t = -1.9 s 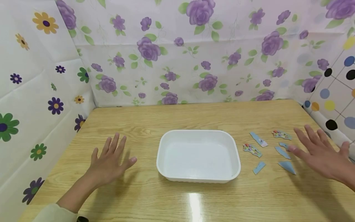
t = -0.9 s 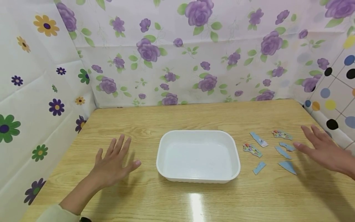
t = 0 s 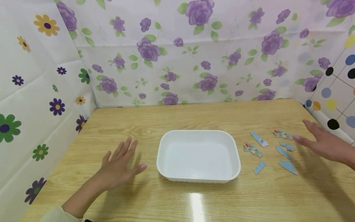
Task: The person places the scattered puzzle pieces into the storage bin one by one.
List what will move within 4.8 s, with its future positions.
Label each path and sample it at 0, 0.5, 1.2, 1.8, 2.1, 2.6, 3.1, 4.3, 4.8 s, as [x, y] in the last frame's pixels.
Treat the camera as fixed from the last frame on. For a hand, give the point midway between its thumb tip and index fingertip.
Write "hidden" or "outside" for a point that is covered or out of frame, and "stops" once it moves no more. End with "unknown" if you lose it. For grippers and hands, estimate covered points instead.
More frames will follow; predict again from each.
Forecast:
left hand: [140, 149] [144, 150] [147, 155] [150, 156] [151, 156] [152, 155] [154, 154] [160, 158] [161, 158]
right hand: [296, 126] [294, 125] [295, 125] [295, 125] [294, 125] [291, 128] [285, 128] [276, 133] [275, 134]

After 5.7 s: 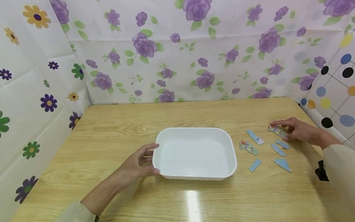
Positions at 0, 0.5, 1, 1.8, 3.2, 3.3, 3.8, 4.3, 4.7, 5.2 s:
colorful printed puzzle piece: [277, 131] [277, 130] [272, 125] [261, 113] [227, 113] [225, 114] [214, 115] [204, 115] [192, 117] [181, 127]
right hand: [269, 131] [271, 129] [267, 124] [255, 113] [222, 114] [221, 115] [210, 115] [200, 117] [189, 119] [180, 128]

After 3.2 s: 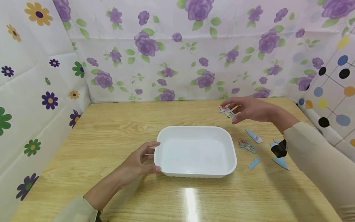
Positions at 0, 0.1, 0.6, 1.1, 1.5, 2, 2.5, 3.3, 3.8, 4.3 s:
colorful printed puzzle piece: [227, 112] [225, 113] [215, 113] [204, 114] [193, 115] [182, 125] [178, 133] [173, 142] [172, 142] [174, 150]
right hand: [223, 113] [221, 114] [211, 114] [201, 116] [190, 117] [181, 127] [177, 134] [173, 143] [171, 144] [168, 142]

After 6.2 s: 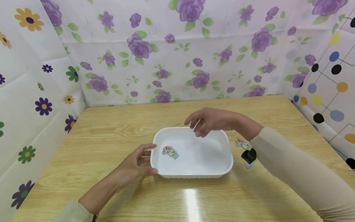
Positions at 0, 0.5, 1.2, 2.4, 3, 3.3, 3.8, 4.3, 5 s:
right hand: [188, 130] [198, 127] [223, 121] [254, 128] [267, 132] [273, 139] [279, 147] [274, 158] [273, 160]

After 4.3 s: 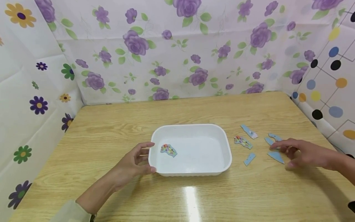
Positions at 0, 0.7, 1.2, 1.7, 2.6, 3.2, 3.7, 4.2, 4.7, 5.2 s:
light blue triangular puzzle piece: [276, 157] [276, 157] [278, 158] [280, 156] [279, 140] [273, 127] [269, 125] [257, 118] [244, 111] [228, 112]
right hand: [273, 155] [272, 157] [273, 157] [276, 155] [274, 140] [268, 129] [265, 126] [253, 119] [241, 112] [225, 115]

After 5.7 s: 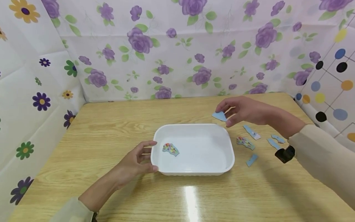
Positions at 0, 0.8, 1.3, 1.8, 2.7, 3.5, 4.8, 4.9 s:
light blue triangular puzzle piece: [220, 116] [205, 128] [198, 130] [188, 137] [184, 147] stops
right hand: [217, 118] [203, 130] [198, 133] [189, 139] [185, 138] [200, 129] [220, 120] [224, 118]

